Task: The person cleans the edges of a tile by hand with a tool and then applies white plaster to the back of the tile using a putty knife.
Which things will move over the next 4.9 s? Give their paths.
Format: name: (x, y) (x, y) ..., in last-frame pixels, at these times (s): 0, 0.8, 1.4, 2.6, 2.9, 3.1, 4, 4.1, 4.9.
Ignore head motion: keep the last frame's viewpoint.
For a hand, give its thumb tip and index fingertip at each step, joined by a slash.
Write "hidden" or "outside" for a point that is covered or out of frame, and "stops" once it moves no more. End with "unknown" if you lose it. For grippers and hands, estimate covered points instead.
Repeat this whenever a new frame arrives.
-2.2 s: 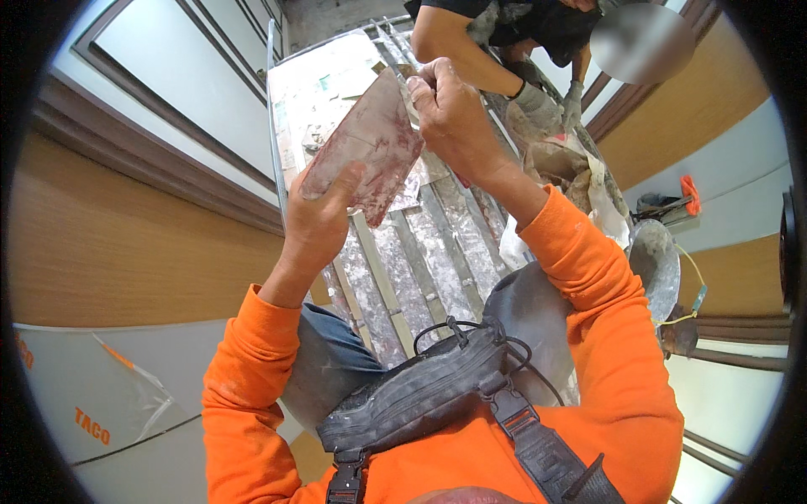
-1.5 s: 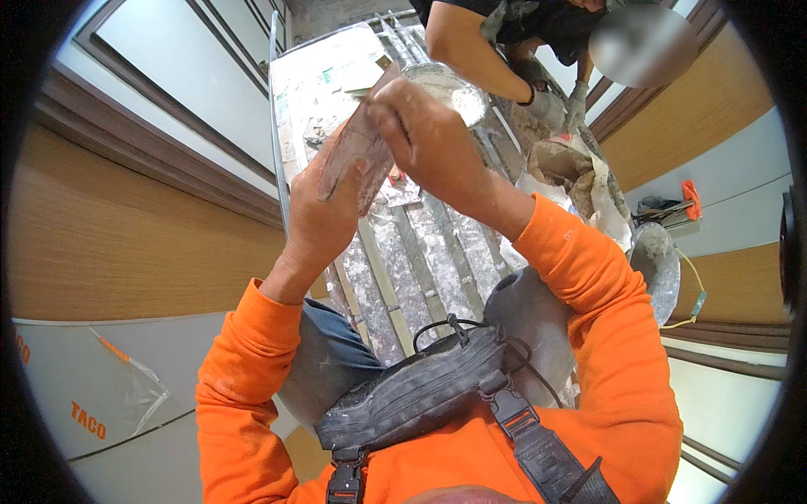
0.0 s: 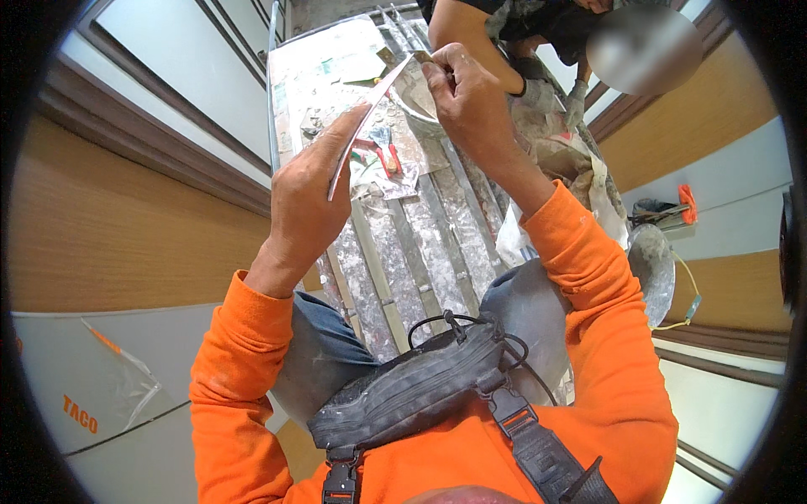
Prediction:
large red plaster-stained tile-like scraper: (361, 122) (340, 129) (353, 133) (344, 127) (344, 118) (352, 132) (345, 116) (353, 121) (346, 163)
red-handled utility knife: (435, 66) (384, 92) (414, 64) (345, 105) (407, 116) (445, 126) (435, 133) (437, 130) (404, 126)
left hand: (350, 147)/(362, 107) (344, 137)/(349, 98) (337, 144)/(340, 128) (342, 142)/(343, 115) (342, 140)/(339, 103) (320, 128)/(323, 112) (305, 113)/(293, 78) (315, 116)/(307, 84) (331, 140)/(334, 122)
right hand: (427, 69)/(436, 69) (394, 110)/(399, 100) (414, 74)/(423, 76) (357, 122)/(355, 105) (341, 163)/(343, 144) (402, 84)/(407, 75) (397, 99)/(396, 94) (396, 100)/(396, 96) (378, 141)/(376, 138)

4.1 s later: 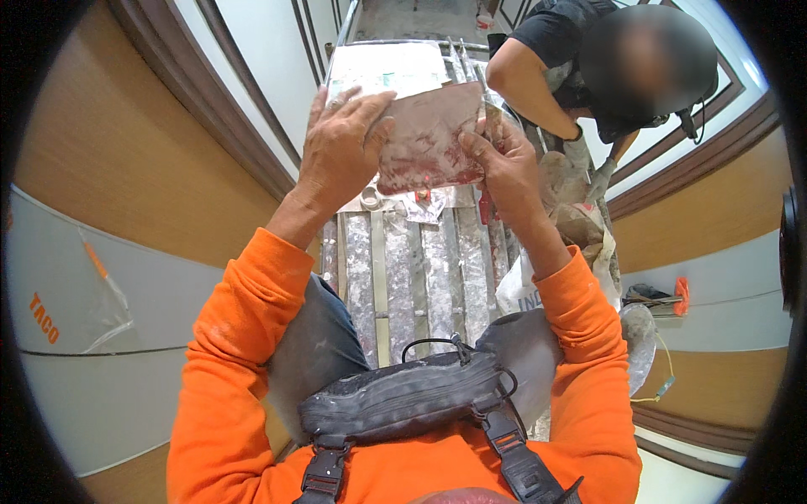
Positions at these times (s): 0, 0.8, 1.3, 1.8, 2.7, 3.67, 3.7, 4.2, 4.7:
large red plaster-stained tile-like scraper: (420, 139) (400, 173) (408, 187) (417, 195) (422, 193) (409, 211) (399, 223) (395, 225) (390, 230)
red-handled utility knife: (489, 170) (461, 158) (459, 141) (445, 132) (474, 124) (472, 178) (468, 180) (452, 135) (439, 152)
left hand: (388, 122)/(389, 92) (397, 149)/(400, 134) (403, 175)/(405, 159) (414, 182)/(418, 162) (412, 183)/(417, 164) (417, 150)/(423, 131) (421, 146)/(423, 135) (407, 149)/(397, 151) (408, 153)/(395, 149)
right hand: (463, 134)/(463, 130) (435, 164)/(433, 161) (449, 144)/(465, 130) (448, 143)/(452, 138) (471, 131)/(473, 129) (451, 153)/(444, 138) (449, 155)/(441, 142) (462, 145)/(461, 133) (447, 160)/(449, 153)

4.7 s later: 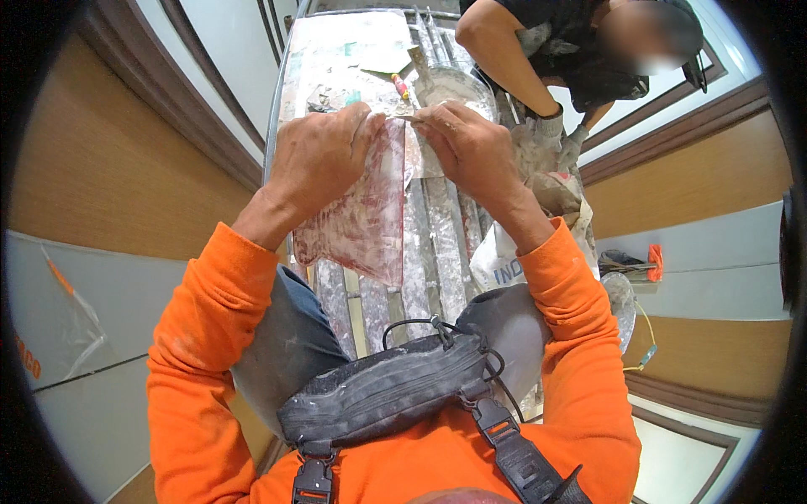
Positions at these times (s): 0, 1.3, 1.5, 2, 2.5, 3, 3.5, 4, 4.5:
large red plaster-stained tile-like scraper: (359, 208) (320, 143) (337, 126) (412, 151) (416, 135) (399, 134) (408, 128) (383, 100) (391, 108)
red-handled utility knife: (411, 120) (433, 153) (427, 177) (463, 141) (489, 142) (483, 143) (465, 101) (363, 222) (446, 102)
left hand: (377, 122)/(361, 118) (282, 66)/(277, 77) (277, 61)/(279, 71) (412, 127)/(439, 79) (375, 115)/(401, 77) (374, 119)/(376, 98) (393, 146)/(416, 102) (367, 124)/(389, 75) (374, 125)/(393, 100)
right hand: (421, 128)/(422, 120) (405, 177)/(414, 163) (396, 153)/(401, 140) (442, 117)/(436, 118) (471, 102)/(466, 111) (481, 93)/(473, 100) (456, 108)/(458, 103) (379, 204)/(373, 194) (447, 116)/(450, 116)

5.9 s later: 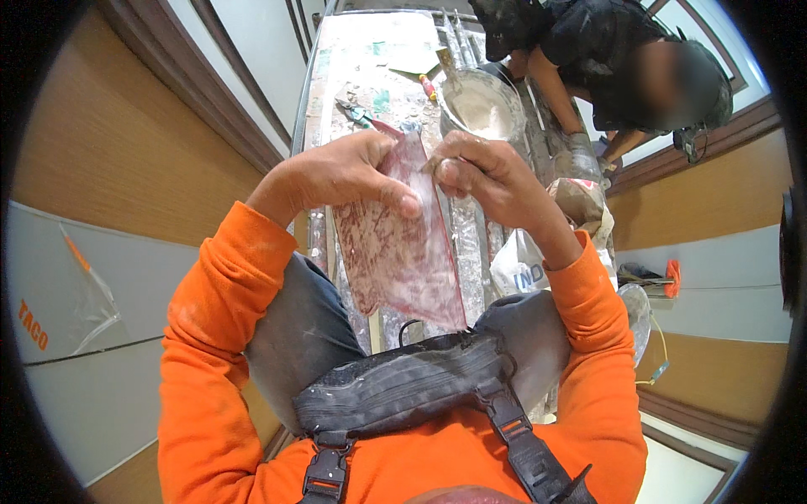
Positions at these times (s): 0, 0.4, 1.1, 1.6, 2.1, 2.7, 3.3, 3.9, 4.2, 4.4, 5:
large red plaster-stained tile-like scraper: (397, 239) (407, 223) (397, 241) (409, 128) (432, 130) (434, 142) (450, 125) (431, 106) (420, 84) (425, 87) (413, 115)
red-handled utility knife: (431, 166) (454, 124) (436, 154) (477, 177) (491, 176) (477, 175) (524, 119) (458, 112) (437, 194) (488, 95) (524, 139)
left hand: (419, 209)/(410, 193) (424, 192)/(411, 187) (415, 213)/(397, 202) (388, 99)/(392, 78) (387, 104)/(391, 73) (420, 116)/(427, 83) (416, 120)/(424, 105) (402, 128)/(424, 93) (401, 117)/(413, 75) (397, 116)/(417, 77) (396, 104)/(397, 92)
right hand: (441, 167)/(430, 166) (455, 138)/(449, 135) (442, 159)/(439, 147) (467, 121)/(459, 122) (464, 125)/(460, 116) (451, 133)/(451, 118) (506, 101)/(500, 99) (455, 128)/(455, 113) (415, 167)/(412, 146) (478, 105)/(480, 99) (495, 108)/(498, 100)

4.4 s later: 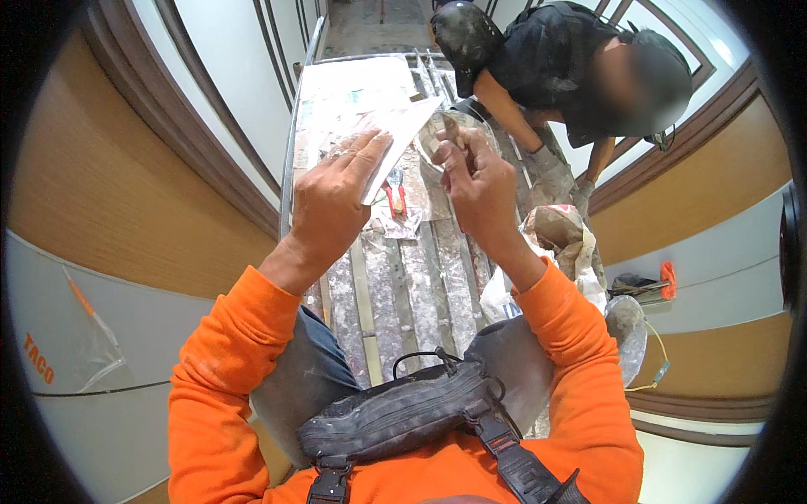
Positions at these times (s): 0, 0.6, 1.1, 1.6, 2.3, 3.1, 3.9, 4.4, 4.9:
large red plaster-stained tile-like scraper: (395, 141) (388, 167) (410, 164) (408, 183) (408, 168) (386, 157) (395, 187) (399, 159) (393, 197)
red-handled utility knife: (454, 141) (486, 180) (443, 202) (429, 209) (469, 202) (424, 212) (490, 184) (481, 191) (437, 203)
left hand: (372, 170)/(387, 133) (372, 158)/(373, 146) (362, 145)/(354, 127) (407, 176)/(395, 132) (377, 165)/(389, 151) (357, 196)/(377, 143) (394, 184)/(399, 140) (288, 116)/(293, 105) (387, 164)/(399, 128)
right hand: (445, 152)/(447, 146) (461, 153)/(464, 144) (459, 158)/(456, 153) (445, 170)/(440, 152) (465, 152)/(461, 140) (412, 202)/(413, 188) (460, 146)/(456, 160) (442, 165)/(435, 162) (425, 184)/(424, 188)

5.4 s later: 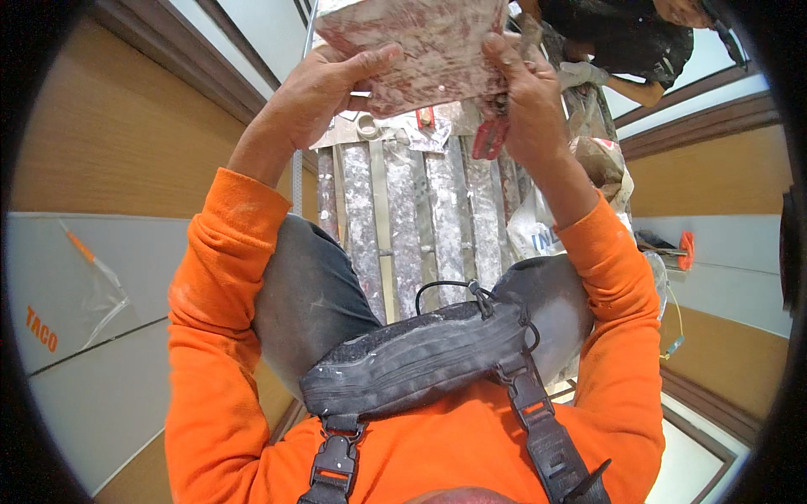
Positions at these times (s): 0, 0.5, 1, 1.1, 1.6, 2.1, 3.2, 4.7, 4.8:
large red plaster-stained tile-like scraper: (419, 48) (301, 18) (283, 25) (307, 14) (312, 11) (353, 18) (335, 147) (352, 203) (353, 203)
red-handled utility knife: (498, 107) (483, 155) (446, 105) stops
small grey plaster-stained scraper: (429, 136) (429, 136) (429, 136) (429, 136) (429, 136) (440, 119) (481, 168) (457, 241) (456, 244)
left hand: (381, 41)/(389, 43) (282, 22)/(295, 17) (259, 38)/(268, 31) (270, 35)/(277, 29) (269, 50)/(268, 36) (322, 20)/(319, 3) (318, 128)/(325, 129) (331, 199)/(337, 196) (331, 199)/(337, 196)
right hand: (499, 43)/(487, 43) (466, 136)/(469, 141) (444, 116)/(454, 104) (444, 119)/(456, 105) (417, 146)/(418, 143) (448, 114)/(446, 110) (498, 157)/(500, 150) (463, 228)/(458, 219) (463, 228)/(458, 219)

